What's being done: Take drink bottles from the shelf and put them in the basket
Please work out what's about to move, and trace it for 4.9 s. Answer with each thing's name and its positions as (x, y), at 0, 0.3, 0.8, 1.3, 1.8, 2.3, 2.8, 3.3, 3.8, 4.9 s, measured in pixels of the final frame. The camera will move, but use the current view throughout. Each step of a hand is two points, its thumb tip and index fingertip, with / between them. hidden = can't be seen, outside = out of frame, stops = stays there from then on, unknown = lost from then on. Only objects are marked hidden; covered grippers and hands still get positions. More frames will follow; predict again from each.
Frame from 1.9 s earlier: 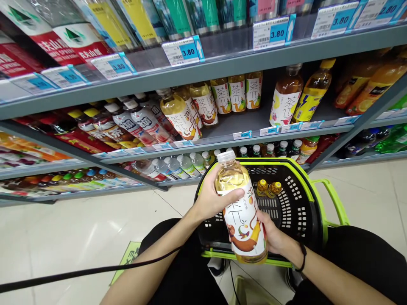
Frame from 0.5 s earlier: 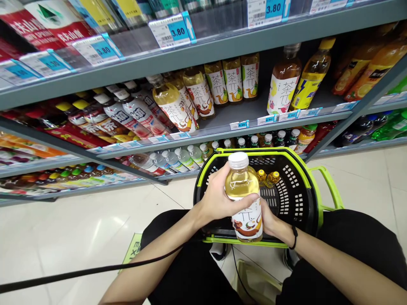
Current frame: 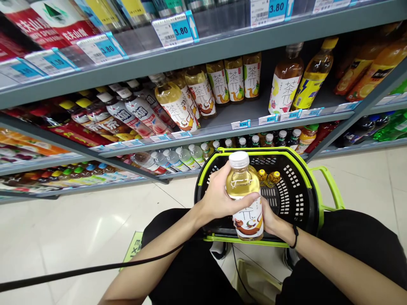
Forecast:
peach tea bottle with white illustrated label: (245, 199) (245, 199) (244, 199) (239, 190) (232, 170) (230, 171) (228, 173) (229, 174) (233, 176) (229, 174)
left hand: (255, 197)/(248, 170) (254, 196)/(247, 169) (253, 191)/(246, 169) (240, 164)/(236, 157) (207, 136)/(219, 141) (204, 138)/(214, 142) (201, 143)/(203, 145) (204, 144)/(207, 143) (203, 142)/(212, 146) (196, 140)/(204, 142)
right hand: (249, 190)/(234, 197) (248, 192)/(238, 198) (250, 188)/(235, 196) (247, 185)/(233, 188) (253, 182)/(242, 183) (245, 202)/(256, 171) (247, 198)/(259, 173) (257, 175)/(244, 180) (248, 197)/(255, 172) (247, 199)/(254, 172)

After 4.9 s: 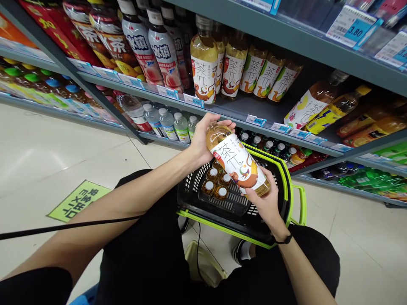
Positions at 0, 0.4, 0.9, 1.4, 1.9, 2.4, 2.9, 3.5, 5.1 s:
peach tea bottle with white illustrated label: (237, 161) (233, 162) (233, 164) (234, 166) (235, 171) (232, 169) (236, 159) (229, 167) (245, 186)
left hand: (221, 114)/(226, 120) (227, 129)/(227, 132) (232, 125)/(234, 128) (232, 123)/(236, 127) (235, 130)/(242, 135) (231, 124)/(236, 131) (226, 115)/(225, 119) (230, 126)/(233, 131) (261, 181)/(258, 180)
right hand: (244, 190)/(257, 168) (236, 190)/(251, 166) (236, 193)/(245, 173) (255, 184)/(238, 179) (258, 179)/(234, 192) (258, 177)/(232, 183) (255, 183)/(249, 172) (255, 180)/(227, 198) (267, 192)/(264, 193)

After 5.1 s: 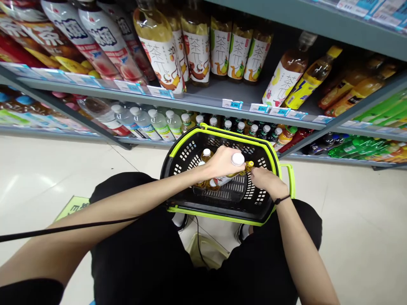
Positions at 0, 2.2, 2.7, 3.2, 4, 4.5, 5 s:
peach tea bottle with white illustrated label: (226, 172) hidden (249, 175) (243, 180) (247, 182) (247, 182) hidden
peach tea bottle with white illustrated label: (159, 49) (159, 49) (159, 49) (162, 53) (186, 80) (216, 160) (227, 158)
right hand: (253, 175)/(251, 176) (255, 165)/(251, 165) (251, 168)/(250, 170) (245, 173)/(245, 175) (241, 164)/(239, 163) (219, 168)/(215, 162) (234, 159)/(210, 164)

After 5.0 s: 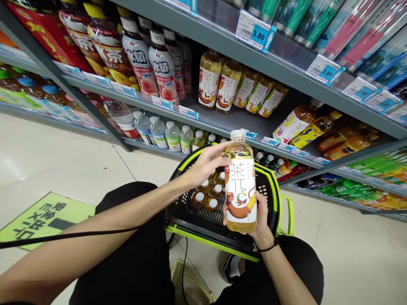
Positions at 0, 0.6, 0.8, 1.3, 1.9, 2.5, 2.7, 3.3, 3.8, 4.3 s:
peach tea bottle with white illustrated label: (240, 185) (243, 186) (242, 189) (241, 188) (240, 187) (238, 186) (238, 183) (236, 175) (236, 172) (226, 173)
left hand: (233, 160)/(241, 144) (238, 174)/(243, 148) (241, 184)/(248, 156) (240, 183)/(245, 154) (238, 181)/(243, 153) (238, 175)/(241, 151) (237, 161)/(238, 146) (219, 138)/(235, 145) (223, 139)/(232, 139) (220, 141)/(225, 137)
right hand: (252, 190)/(226, 190) (249, 186)/(225, 193) (241, 189)/(228, 198) (241, 189)/(229, 198) (241, 190)/(228, 198) (245, 187)/(229, 195) (247, 186)/(227, 192) (250, 202)/(243, 184) (233, 203)/(254, 177) (227, 211)/(232, 183)

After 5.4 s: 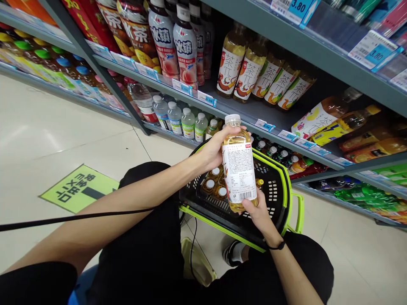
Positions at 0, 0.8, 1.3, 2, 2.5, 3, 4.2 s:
left hand: (240, 129)/(246, 129) (245, 131)/(247, 133) (244, 129)/(249, 133) (231, 117)/(232, 119) (237, 121)/(237, 123) (237, 127)/(237, 129) (237, 130)/(238, 130)
right hand: (240, 201)/(237, 186) (235, 197)/(252, 179) (244, 190)/(262, 175) (245, 197)/(259, 170) (238, 201)/(242, 184) (233, 202)/(241, 183) (231, 204)/(240, 184)

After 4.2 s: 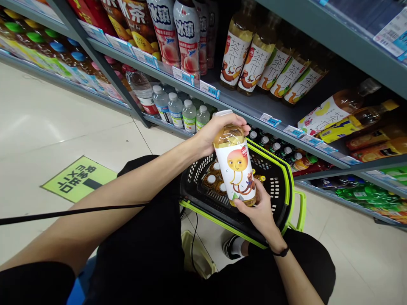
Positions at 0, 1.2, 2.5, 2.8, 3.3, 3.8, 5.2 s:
peach tea bottle with white illustrated label: (235, 162) (236, 162) (239, 162) (247, 160) (251, 159) (243, 160) (244, 171)
left hand: (242, 123)/(244, 123) (243, 122)/(246, 122) (241, 112)/(245, 118) (242, 116)/(242, 120) (241, 121)/(242, 121) (235, 113)/(233, 120) (237, 127)/(240, 130)
right hand: (233, 201)/(243, 180) (233, 200)/(247, 177) (237, 198)/(255, 176) (249, 191)/(273, 173) (256, 187)/(279, 174) (247, 195)/(266, 169) (244, 207)/(265, 181)

